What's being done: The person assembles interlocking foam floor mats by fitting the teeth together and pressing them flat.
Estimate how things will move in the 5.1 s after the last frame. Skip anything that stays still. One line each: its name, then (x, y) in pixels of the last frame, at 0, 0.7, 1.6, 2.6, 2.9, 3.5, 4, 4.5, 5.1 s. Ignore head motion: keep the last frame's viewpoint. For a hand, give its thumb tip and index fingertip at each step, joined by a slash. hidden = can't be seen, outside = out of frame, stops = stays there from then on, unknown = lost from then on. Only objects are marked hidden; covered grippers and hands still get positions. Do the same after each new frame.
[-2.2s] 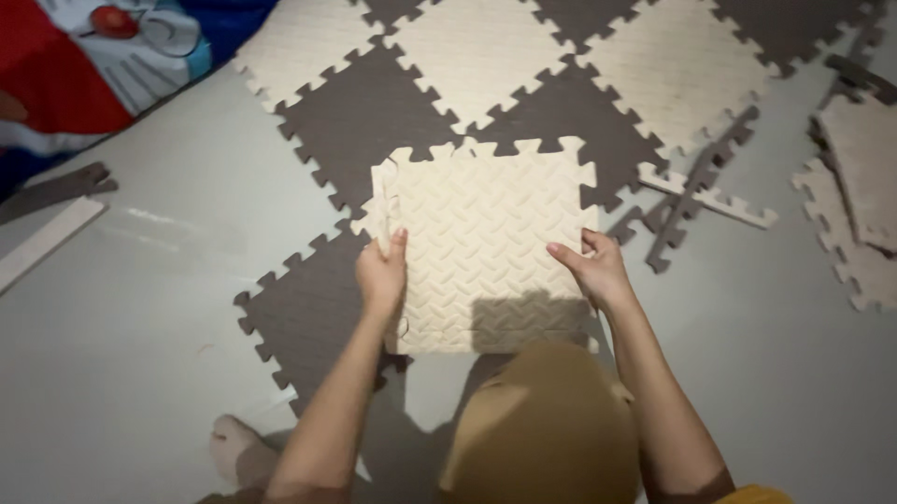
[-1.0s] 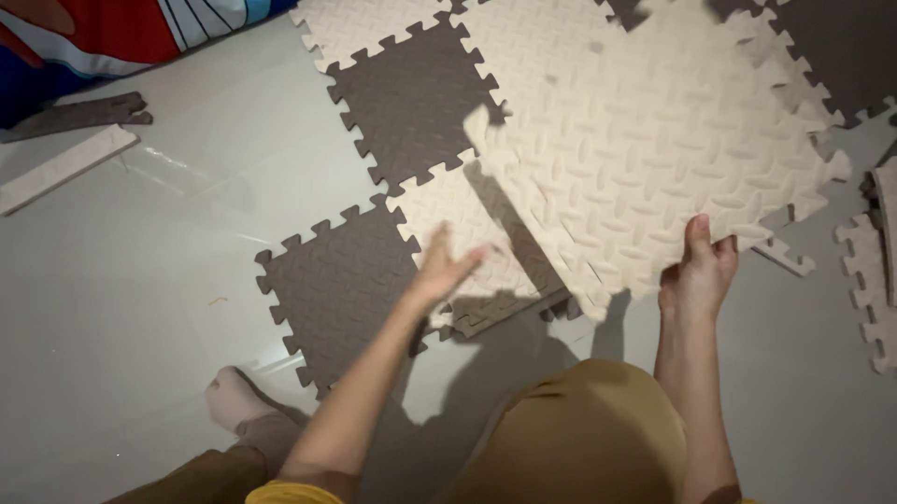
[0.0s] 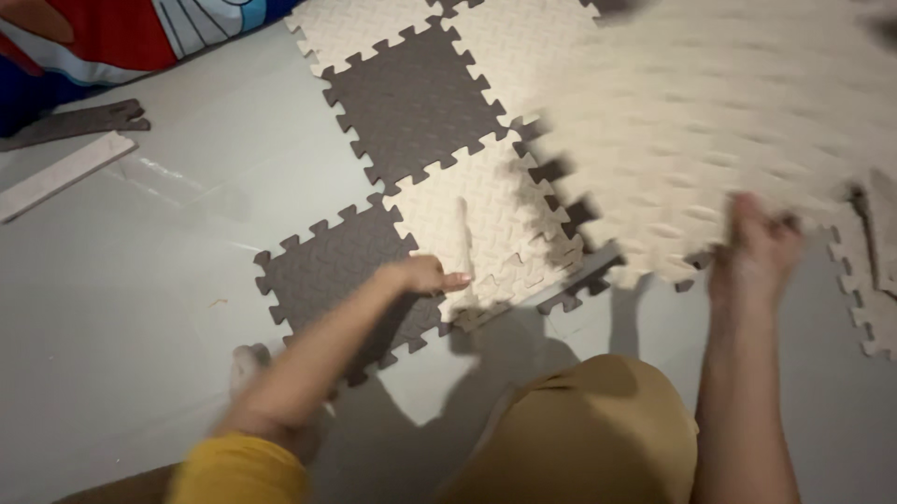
cream foam tile: (715, 126) (353, 180) (344, 163) (368, 168) (367, 169) (362, 166) (365, 164) (359, 155) (354, 155)
thin cream toothed edge strip: (472, 273) (561, 245) stops
left hand: (464, 274)/(432, 286) (309, 214)/(309, 216) (318, 198)/(313, 202) (343, 212)/(311, 210) (347, 214)/(311, 212) (347, 209)/(307, 203) (359, 219)/(300, 203) (388, 228)/(378, 192) (410, 172)/(394, 121)
right hand: (742, 199)/(771, 193) (481, 154)/(471, 167) (449, 235)/(451, 201) (449, 195)/(460, 156) (478, 195)/(480, 169) (454, 227)/(461, 188) (439, 222)/(463, 186) (416, 200)/(426, 156) (404, 155)/(417, 111)

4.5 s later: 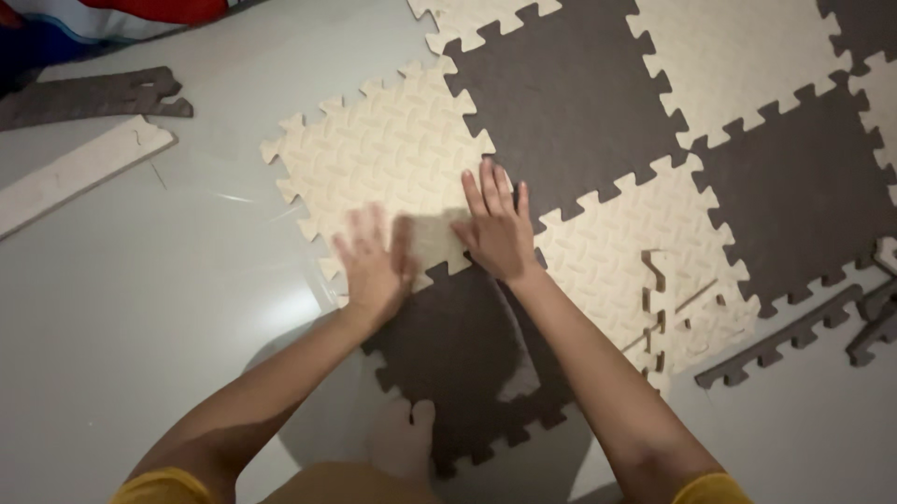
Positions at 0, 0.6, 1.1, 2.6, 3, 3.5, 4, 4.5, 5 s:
cream foam tile: (385, 182) (381, 184) (366, 191) (429, 212) (429, 212) (429, 212) (429, 212) hidden hidden
thin cream toothed edge strip: (662, 325) (662, 325) (662, 325) (674, 348) (653, 372) (653, 372) (653, 372) (653, 372) hidden
left hand: (413, 256)/(400, 213) (445, 192)/(424, 119) (447, 212)/(432, 161) (473, 394)/(488, 331) (479, 405)/(504, 339) (855, 454)/outside outside outside outside
right hand: (452, 226)/(469, 172) (435, 164)/(454, 105) (446, 192)/(458, 141) (660, 327)/(718, 306) (695, 362)/(770, 305) outside outside outside outside

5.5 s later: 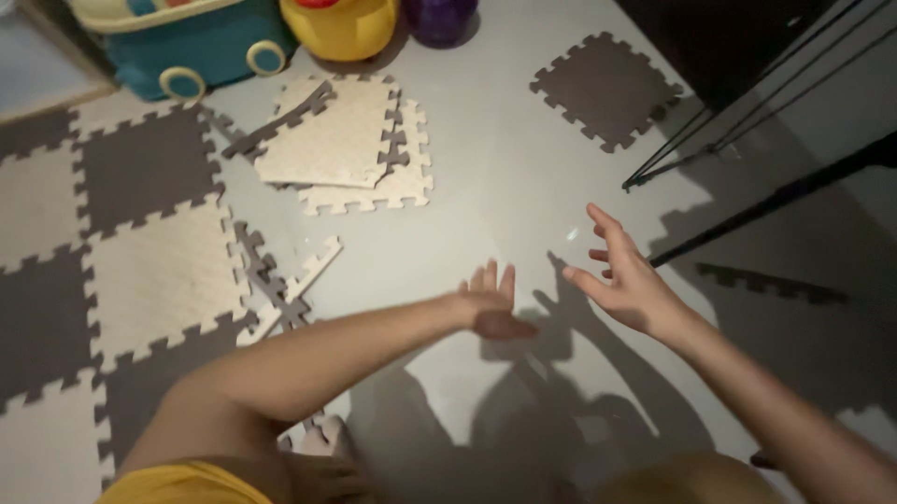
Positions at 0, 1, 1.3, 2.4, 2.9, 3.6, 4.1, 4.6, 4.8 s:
dark brown foam tile: (605, 91) (605, 91) (605, 91) (589, 162) (537, 145) (329, 226) (316, 234) (321, 231) (330, 240)
stack of foam tiles with edge strips: (336, 137) (336, 137) (336, 137) (336, 137) (336, 137) (336, 137) (310, 231) (311, 228) (315, 234)
left hand: (536, 333)/(505, 265) (562, 361)/(564, 305) (475, 303)/(475, 267) (499, 293)/(447, 264) (442, 274)/(433, 273) (244, 312)/(258, 326) (238, 262)/(211, 279) (251, 262)/(228, 271) (260, 273)/(257, 275)
right hand: (565, 272)/(592, 208) (472, 212)/(485, 158) (511, 161)/(529, 129) (581, 211)/(623, 217) (567, 209)/(565, 204) (399, 221)/(409, 212) (373, 214)/(400, 208) (367, 221)/(386, 213) (377, 230)/(394, 218)

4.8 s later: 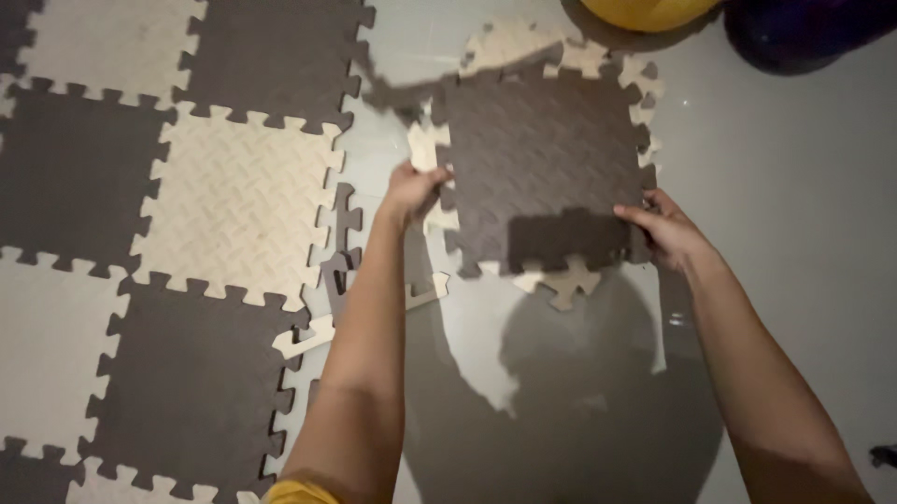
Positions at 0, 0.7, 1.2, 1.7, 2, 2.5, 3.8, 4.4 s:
dark brown foam tile: (544, 171) (409, 309) (167, 480) outside outside outside outside outside
stack of foam tiles with edge strips: (535, 157) (400, 258) (191, 437) (173, 471) (173, 471) (173, 471) (173, 471) hidden
left hand: (450, 174)/(442, 167) (327, 336)/(321, 322) (122, 493)/outside (177, 465)/(157, 460) (189, 473)/(165, 454) outside outside outside
right hand: (619, 211)/(640, 194) (542, 279)/(553, 252) (325, 372)/(330, 334) (280, 408)/(285, 385) (239, 450)/(252, 431) outside outside outside

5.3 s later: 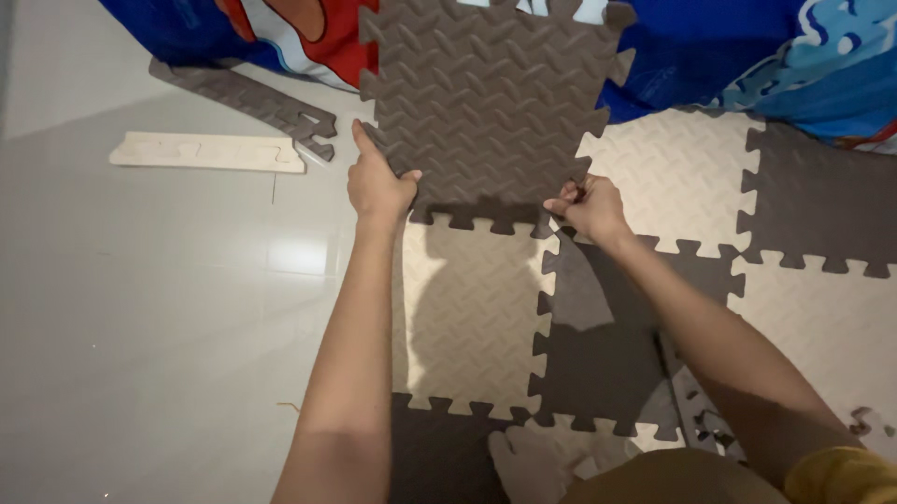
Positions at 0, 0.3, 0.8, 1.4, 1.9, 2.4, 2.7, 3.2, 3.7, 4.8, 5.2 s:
dark brown foam tile: (488, 109) (487, 112) (484, 122) (476, 134) (466, 141) (473, 152) (472, 152) (471, 154) (474, 147) (481, 155) (504, 186)
left hand: (417, 177)/(349, 121) (418, 168)/(374, 117) (517, 230)/(493, 161) (494, 222)/(470, 118) (474, 163)/(465, 127) (492, 197)/(479, 151) (495, 169)/(495, 105) (493, 196)/(484, 98) (498, 177)/(481, 84) (484, 190)/(465, 139) (479, 337)/(474, 281)
right hand: (550, 204)/(567, 202) (550, 201)/(567, 199) (559, 201)/(590, 180) (547, 203)/(550, 144) (572, 121)/(574, 114) (617, 90)/(597, 93) (626, 57)/(611, 65) (643, 20)/(629, 28) (622, 32)/(598, 23) (516, 172)/(541, 116) (488, 349)/(477, 296)

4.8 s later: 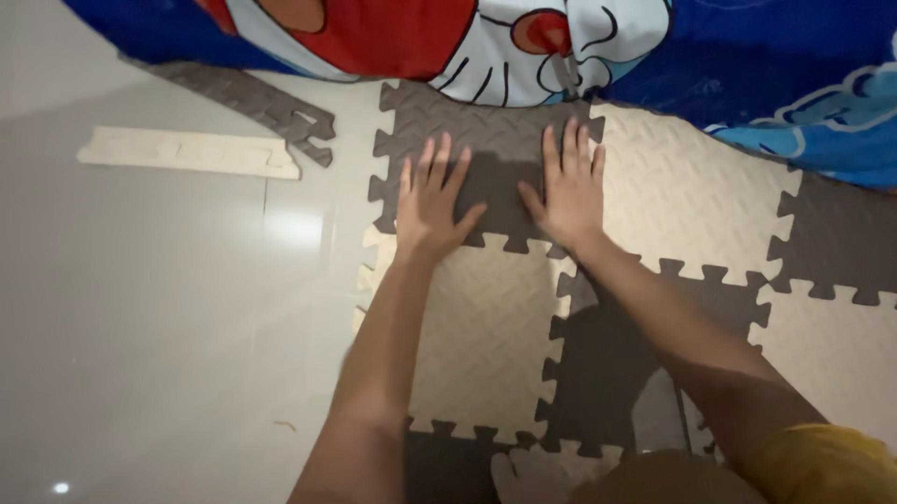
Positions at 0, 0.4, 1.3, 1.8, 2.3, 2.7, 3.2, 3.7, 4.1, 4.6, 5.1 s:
dark brown foam tile: (484, 165) (508, 202) stops
wide cream foam border strip: (189, 153) (189, 153) (189, 153) (189, 153) (213, 311) (296, 421) outside outside outside stops
wide dark brown foam border strip: (241, 102) (241, 102) (241, 102) (219, 143) (263, 250) (334, 447) outside outside outside stops
left hand: (484, 207)/(466, 149) (468, 370)/(466, 310) (293, 353)/(247, 301) (305, 351)/(277, 305) (314, 352)/(265, 314) (337, 384)/(313, 347) outside/(558, 503) outside outside outside outside
right hand: (520, 188)/(553, 129) (478, 381)/(469, 325) (417, 355)/(382, 286) (276, 260)/(257, 192) (300, 351)/(315, 296) (393, 465)/(423, 413) outside outside outside outside outside

